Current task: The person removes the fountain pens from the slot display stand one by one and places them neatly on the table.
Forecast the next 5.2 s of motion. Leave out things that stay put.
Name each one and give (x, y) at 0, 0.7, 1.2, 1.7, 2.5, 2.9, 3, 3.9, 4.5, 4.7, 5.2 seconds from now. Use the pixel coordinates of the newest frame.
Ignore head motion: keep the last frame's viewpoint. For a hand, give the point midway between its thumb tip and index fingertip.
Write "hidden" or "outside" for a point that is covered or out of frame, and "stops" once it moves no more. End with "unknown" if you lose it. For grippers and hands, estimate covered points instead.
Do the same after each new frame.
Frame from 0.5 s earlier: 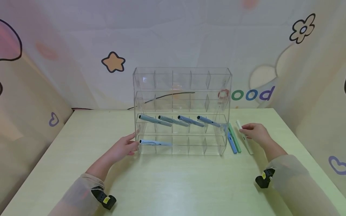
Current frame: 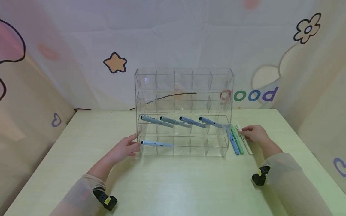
right hand: (238, 130) (236, 129) (236, 129) (236, 130) (241, 128) (241, 127) (240, 128) (234, 136) (220, 142) (212, 143) (197, 141)

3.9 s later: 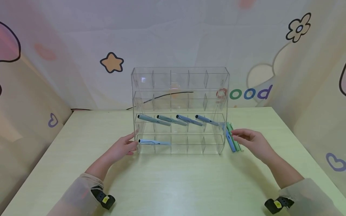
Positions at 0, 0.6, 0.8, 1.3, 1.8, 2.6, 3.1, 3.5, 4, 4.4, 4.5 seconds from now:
light blue fountain pen: (155, 142) (155, 142) (155, 142) (155, 142) (155, 142) (155, 142) (154, 142) (156, 142) (161, 139) (172, 133) (175, 133)
right hand: (230, 133) (217, 139) (209, 140) (194, 139) (180, 136) (158, 137) (154, 138) (154, 140) (160, 135) (172, 131) (175, 130)

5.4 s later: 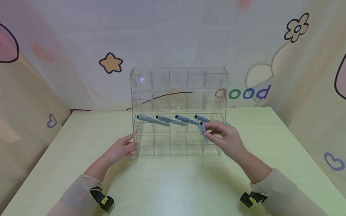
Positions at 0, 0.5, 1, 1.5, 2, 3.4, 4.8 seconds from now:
light blue fountain pen: (204, 133) (217, 132) (232, 131) (240, 130) (245, 131) (244, 137) (241, 137)
right hand: (203, 130) (215, 130) (229, 126) (237, 125) (241, 123) (237, 127) (238, 126)

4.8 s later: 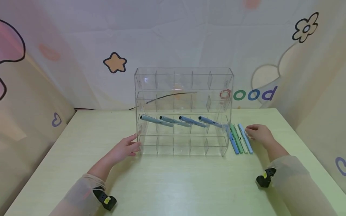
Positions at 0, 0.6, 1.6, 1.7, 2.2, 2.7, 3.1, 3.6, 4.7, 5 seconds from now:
steel blue fountain pen: (212, 122) (212, 122) (212, 122) (212, 122) (212, 122) (212, 122) (213, 121) (218, 116) (249, 119) (256, 123)
right hand: (242, 127) (245, 122) (230, 119) (228, 119) (214, 119) (205, 120) (207, 119) (214, 114) (246, 114) (252, 116)

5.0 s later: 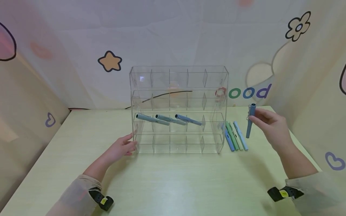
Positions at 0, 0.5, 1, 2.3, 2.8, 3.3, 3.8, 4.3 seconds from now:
steel blue fountain pen: (250, 121) (255, 129) (255, 133) (252, 134) (251, 135) (247, 135) stops
right hand: (246, 114) (250, 119) (249, 121) (244, 123) (243, 124) (240, 125) stops

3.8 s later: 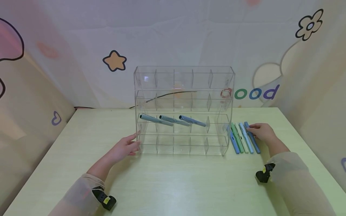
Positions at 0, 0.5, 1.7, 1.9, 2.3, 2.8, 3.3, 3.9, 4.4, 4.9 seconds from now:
right hand: (245, 126) (245, 126) (248, 126) (248, 124) (247, 121) (236, 118) (222, 118) (203, 114) (190, 116) (189, 117)

